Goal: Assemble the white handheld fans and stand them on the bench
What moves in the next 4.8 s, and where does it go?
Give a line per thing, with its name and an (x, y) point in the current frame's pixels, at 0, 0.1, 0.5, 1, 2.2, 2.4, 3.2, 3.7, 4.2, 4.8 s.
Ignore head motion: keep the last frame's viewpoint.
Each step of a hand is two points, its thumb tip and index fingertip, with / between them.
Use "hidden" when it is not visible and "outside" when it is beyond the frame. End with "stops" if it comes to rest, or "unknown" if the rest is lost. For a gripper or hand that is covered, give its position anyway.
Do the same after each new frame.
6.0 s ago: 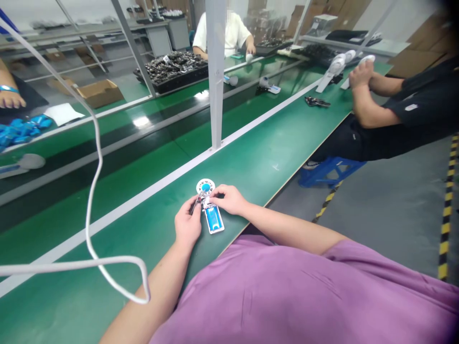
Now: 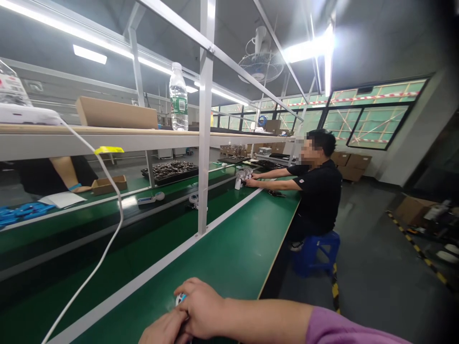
white handheld fan with blue insert: (181, 308) (183, 315) outside (87, 284) outside outside outside outside hidden hidden
white handheld fan with blue insert: (194, 200) (194, 200) (194, 200) (194, 200) (188, 206) (185, 209) (203, 240) (205, 279) (213, 273) (225, 262)
right hand: (179, 332)/(176, 318) (180, 332)/(177, 318) (187, 326)/(182, 281) (227, 274)/(225, 262) (221, 284)/(218, 273) (220, 286)/(218, 274) (226, 276)/(222, 269) (203, 298)/(197, 292) (195, 307)/(192, 305) (198, 301)/(196, 298)

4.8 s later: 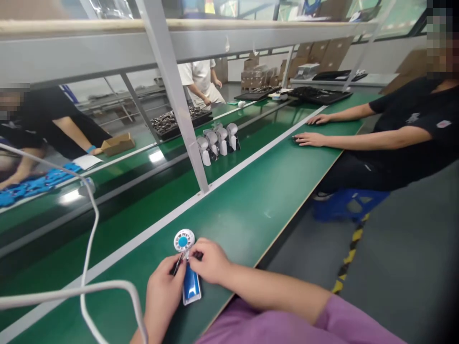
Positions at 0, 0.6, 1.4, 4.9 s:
white handheld fan with blue insert: (188, 264) (189, 260) (189, 262) (170, 301)
left hand: (186, 261)/(186, 257) (187, 264)/(190, 255) (187, 264)/(191, 253) (187, 281)/(188, 271)
right hand: (191, 260)/(188, 259) (193, 261)/(193, 263) (194, 262)/(193, 263) (181, 277)/(179, 280)

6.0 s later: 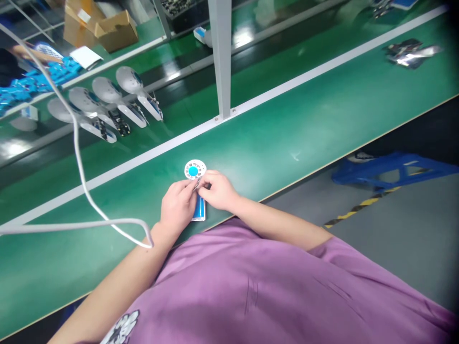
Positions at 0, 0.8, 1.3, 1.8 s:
white handheld fan with blue insert: (196, 188) (199, 189) (170, 165) (155, 119)
left hand: (195, 190)/(199, 180) (194, 189)/(199, 182) (163, 158)/(163, 156) (141, 105)/(143, 108)
right hand: (201, 189)/(201, 191) (198, 186)/(201, 191) (198, 186)/(196, 182) (197, 185)/(196, 185)

